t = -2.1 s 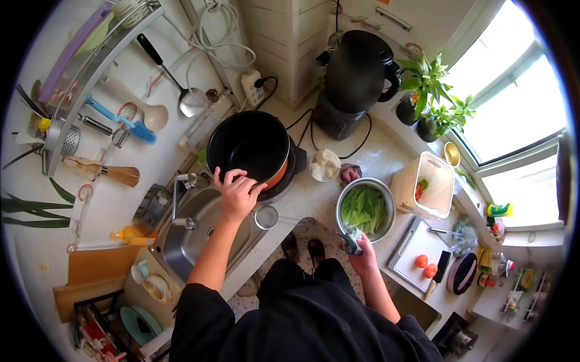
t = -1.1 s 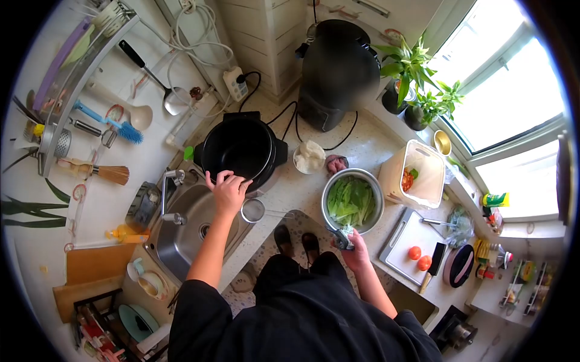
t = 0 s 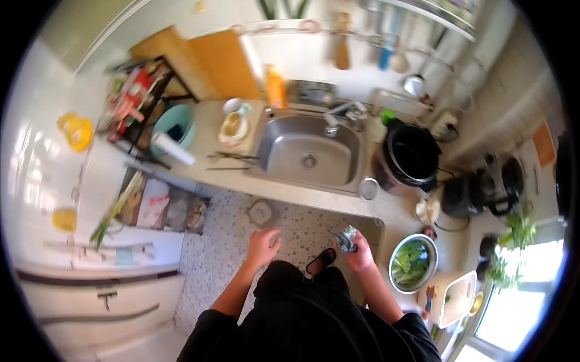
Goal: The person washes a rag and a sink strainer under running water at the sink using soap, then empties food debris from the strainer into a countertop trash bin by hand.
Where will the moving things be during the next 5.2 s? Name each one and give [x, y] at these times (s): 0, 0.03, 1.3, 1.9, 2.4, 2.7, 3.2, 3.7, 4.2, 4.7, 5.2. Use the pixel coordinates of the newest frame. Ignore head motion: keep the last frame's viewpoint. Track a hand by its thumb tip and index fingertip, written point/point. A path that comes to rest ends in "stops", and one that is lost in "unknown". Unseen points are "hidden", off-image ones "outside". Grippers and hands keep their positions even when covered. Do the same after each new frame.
green cleaning rag: [347, 239] [340, 237] [151, 294] [118, 273] [116, 269] [112, 269] [110, 267] [112, 267] [112, 266] [113, 262] [115, 260]
white door with curved glass panel: [95, 306] [95, 306] [95, 306] [70, 313] [65, 307] [65, 304] [65, 304] [44, 296] stops
left hand: [280, 240]/[279, 231] [271, 243]/[270, 234] [118, 315]/[114, 316] [87, 293]/[88, 296] [87, 283]/[84, 288] [85, 278]/[80, 283] [85, 277]/[79, 281] unknown
right hand: [353, 237]/[345, 231] [346, 237]/[338, 231] [148, 289]/[148, 290] [116, 270]/[117, 268] [114, 267]/[115, 264] [110, 267]/[111, 264] [108, 266]/[109, 262] [110, 266]/[111, 261] [109, 264]/[110, 259] [110, 261]/[111, 256] [113, 259]/[114, 254]

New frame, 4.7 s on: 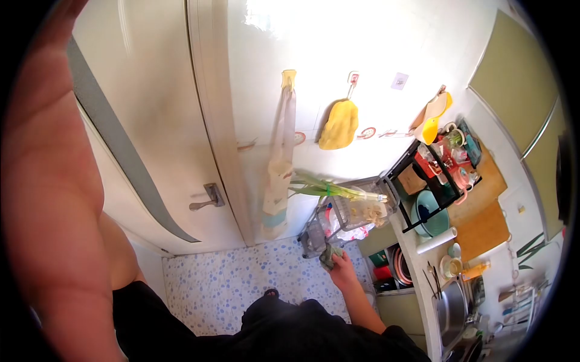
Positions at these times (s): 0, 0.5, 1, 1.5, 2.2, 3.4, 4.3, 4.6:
green cleaning rag: [330, 256] [334, 257] [341, 271] [376, 308] [412, 356] [464, 332] [464, 330] [467, 322]
left hand: [78, 210]/[42, 57] [125, 147]/[106, 24] [289, 168]/[275, 105] [375, 303]/[377, 297] [414, 351]/[412, 350] [470, 324]/[468, 325] [471, 317]/[467, 321] [470, 312]/[466, 315]
right hand: [334, 255]/[334, 248] [338, 257]/[339, 250] [346, 270]/[346, 264] [381, 309]/[380, 305] [411, 360]/[414, 358] [460, 341]/[458, 340] [469, 329]/[465, 332] [466, 323]/[471, 321]

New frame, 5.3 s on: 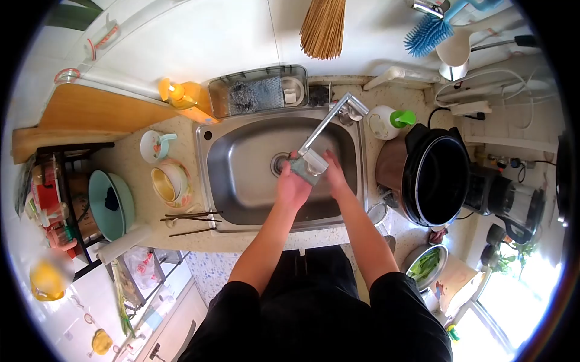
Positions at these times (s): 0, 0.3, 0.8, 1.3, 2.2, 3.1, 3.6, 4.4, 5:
green cleaning rag: [305, 170] [306, 171] [299, 177] [307, 172] [311, 173] [308, 170] [305, 171] [318, 174] [310, 176]
left hand: [287, 160]/[298, 152] [303, 172]/[309, 171] [293, 151]/[289, 158] [297, 157]/[308, 155] [303, 163]/[317, 160] [289, 153]/[306, 147] [302, 167]/[316, 160] [301, 139]/[308, 150] [297, 159]/[308, 153]
right hand: [324, 154]/[326, 150] [318, 159]/[306, 160] [298, 171]/[297, 164] [313, 170]/[320, 154] [301, 158]/[305, 144] [310, 169]/[311, 155] [307, 171]/[307, 152] [331, 178]/[331, 166] [320, 132]/[325, 109]

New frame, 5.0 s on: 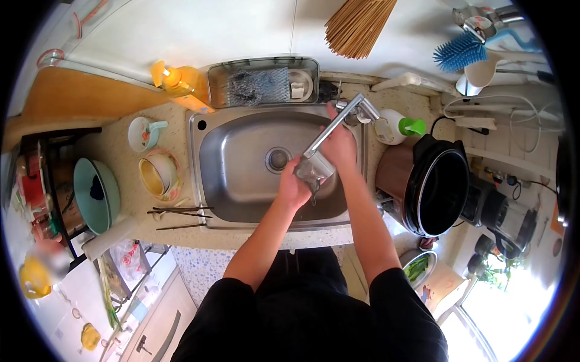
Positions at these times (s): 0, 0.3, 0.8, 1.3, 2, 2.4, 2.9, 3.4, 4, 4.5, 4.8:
green cleaning rag: [310, 176] [307, 182] [287, 182] [282, 191] [280, 196] [272, 202] [288, 191] [324, 195] [378, 163] [395, 137] [397, 134]
chrome faucet lever: [339, 93] [350, 90] stops
left hand: [298, 157]/[310, 152] [304, 168]/[306, 157] [285, 188]/[287, 156] [267, 180]/[271, 177] [265, 165]/[270, 176] [248, 180]/[245, 184] [263, 189]/[266, 178] [294, 185]/[302, 185] [356, 159]/[375, 160] [382, 124]/[397, 124] [383, 122]/[399, 120]
right hand: [325, 132]/[332, 107] [329, 116]/[345, 88] [305, 182]/[306, 172] [291, 177]/[289, 171] [287, 177]/[278, 179] [281, 195]/[279, 201] [314, 187]/[318, 179] [354, 180]/[356, 173] [427, 154]/[433, 135] [427, 151]/[428, 131] [426, 152]/[426, 132]

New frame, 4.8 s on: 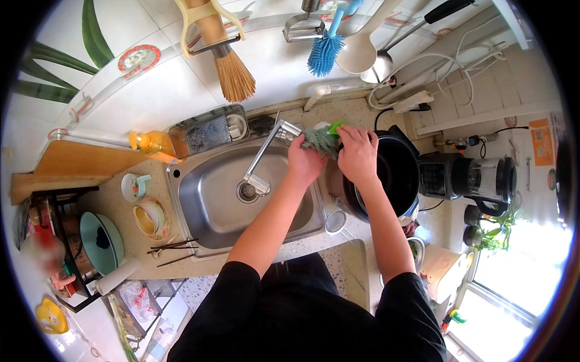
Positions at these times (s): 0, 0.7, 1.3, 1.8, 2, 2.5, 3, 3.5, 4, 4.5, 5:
green cleaning rag: [321, 141] [318, 149] [262, 215] [243, 227] [238, 232] [237, 230] [237, 228] [236, 227] [233, 223] [225, 212] hidden
left hand: [304, 135]/[320, 129] [300, 145]/[318, 135] [233, 205]/[258, 199] [230, 226]/[230, 228] [228, 208]/[231, 215] [229, 210]/[234, 217] [246, 226]/[246, 224] [228, 205]/[229, 214] [220, 203]/[226, 209] [215, 207]/[226, 205] [223, 203]/[235, 210]
right hand: [346, 147]/[340, 130] [348, 145]/[342, 131] [281, 200]/[271, 195] [246, 206]/[242, 213] [234, 211]/[228, 217] [235, 211]/[229, 216] [242, 209]/[237, 207] [234, 213]/[230, 210] [228, 213]/[227, 214] [233, 232]/[225, 220] [227, 207]/[228, 204]

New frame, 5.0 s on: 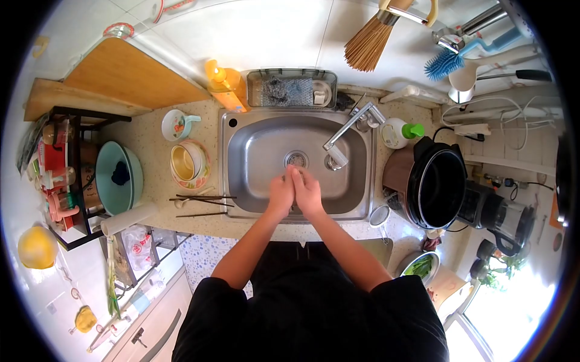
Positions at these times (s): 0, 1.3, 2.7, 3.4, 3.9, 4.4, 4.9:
green cleaning rag: hidden hidden [217, 102] [208, 91] [210, 94] [244, 137] [291, 173]
left hand: [289, 166]/[297, 177] [290, 174]/[283, 183] [209, 105]/[214, 91] [208, 97]/[207, 80] [212, 102]/[207, 81] [237, 148]/[237, 127] [298, 175]/[288, 184]
right hand: [295, 171]/[293, 168] [286, 162]/[279, 167] [230, 86]/[207, 71] [229, 88]/[210, 73] [229, 87]/[210, 72] [259, 130]/[255, 133] [299, 153]/[290, 167]

